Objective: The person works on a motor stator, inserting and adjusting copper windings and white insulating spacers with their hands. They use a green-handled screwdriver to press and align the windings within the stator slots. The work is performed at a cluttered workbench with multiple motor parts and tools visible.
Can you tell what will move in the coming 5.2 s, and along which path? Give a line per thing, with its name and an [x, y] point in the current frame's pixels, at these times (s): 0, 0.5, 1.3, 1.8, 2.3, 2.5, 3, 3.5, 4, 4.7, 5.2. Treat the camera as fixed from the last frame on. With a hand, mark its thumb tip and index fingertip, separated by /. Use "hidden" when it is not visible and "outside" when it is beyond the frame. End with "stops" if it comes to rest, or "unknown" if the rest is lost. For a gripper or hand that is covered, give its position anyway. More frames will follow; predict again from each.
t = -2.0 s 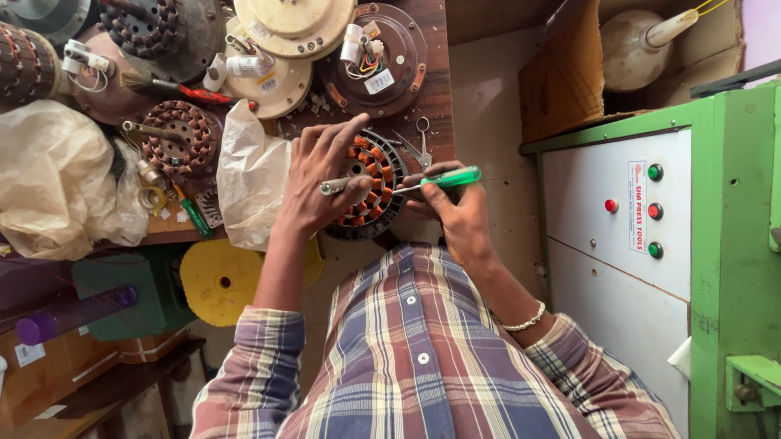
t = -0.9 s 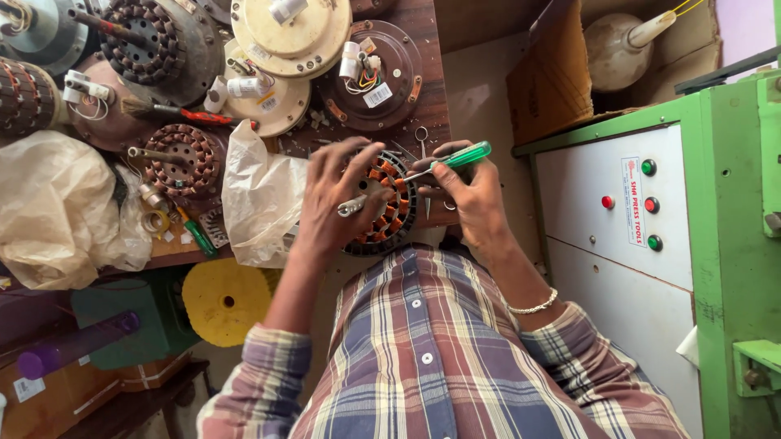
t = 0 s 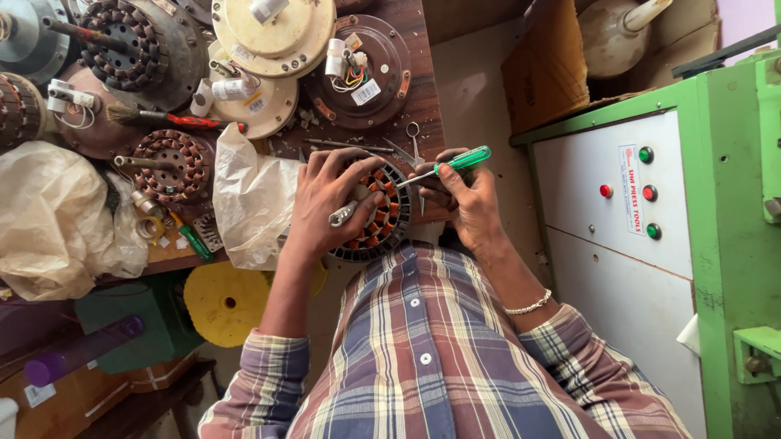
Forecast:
green-handled screwdriver: [448, 166] [446, 163] [436, 159] [441, 168] [441, 162] [430, 168] [457, 177] [476, 175] [446, 174] [431, 195] [450, 193]
left hand: [380, 197]/[378, 160] [382, 211]/[387, 179] [374, 207]/[386, 189] [376, 209]/[387, 188] [375, 211]/[387, 191] [374, 209]/[386, 189] [378, 205]/[389, 171] [381, 189]/[368, 158] [376, 226]/[384, 175] [378, 217]/[389, 196] [381, 215]/[390, 187]
right hand: [443, 165]/[438, 157] [438, 164]/[435, 153] [417, 165]/[416, 152] [431, 169]/[425, 163] [427, 165]/[424, 155] [408, 175]/[411, 161] [447, 177]/[440, 172] [473, 173]/[464, 166] [441, 174]/[433, 168] [411, 199]/[409, 190] [438, 193]/[432, 186]

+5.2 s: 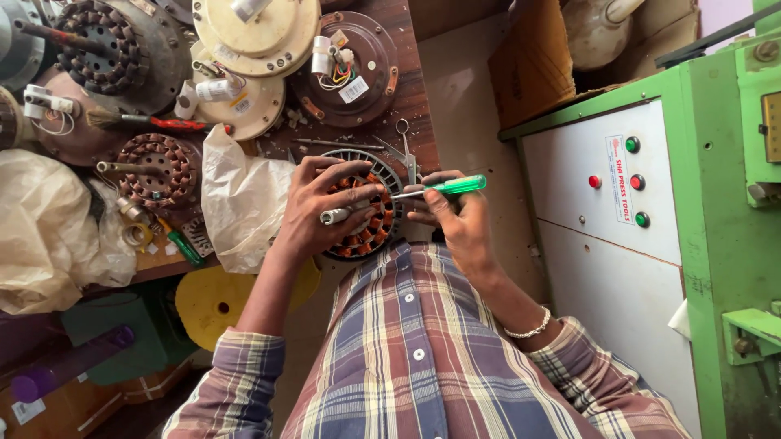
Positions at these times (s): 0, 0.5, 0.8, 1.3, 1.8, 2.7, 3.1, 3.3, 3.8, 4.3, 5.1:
green-handled screwdriver: [441, 188] [410, 209] [474, 162] [435, 167] [409, 159] [424, 165] [428, 176] [425, 171] [431, 166] [416, 161] [425, 188]
left hand: [373, 213]/[380, 184] [370, 207]/[374, 168] [371, 196]/[362, 160] [368, 212]/[378, 171] [369, 203]/[376, 189] [371, 202]/[375, 189] [370, 202]/[373, 168] [371, 201]/[366, 150] [367, 209]/[365, 168] [366, 208]/[376, 189] [366, 205]/[376, 189]
right hand: [428, 188]/[422, 182] [397, 210]/[397, 196] [464, 162]/[456, 156] [428, 167]/[421, 161] [397, 164]/[395, 151] [407, 169]/[403, 161] [409, 176]/[403, 169] [415, 173]/[409, 166] [425, 166]/[416, 159] [401, 166]/[397, 155] [414, 191]/[408, 183]

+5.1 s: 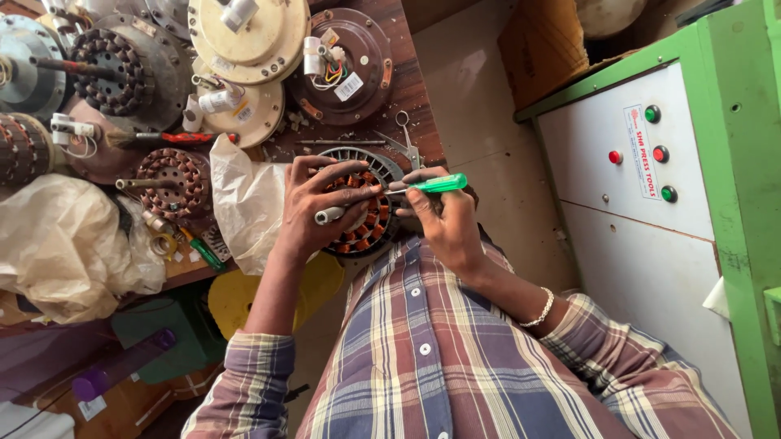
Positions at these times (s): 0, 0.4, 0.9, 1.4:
green-handled screwdriver: [425, 187] [412, 199] [465, 184] [444, 170]
left hand: [367, 206]/[376, 189] [368, 210]/[380, 192] [369, 210]/[373, 164] [365, 208]/[361, 170]
right hand: [413, 189]/[407, 182] [400, 200]/[397, 190] [448, 185]/[440, 178] [436, 171]/[432, 163]

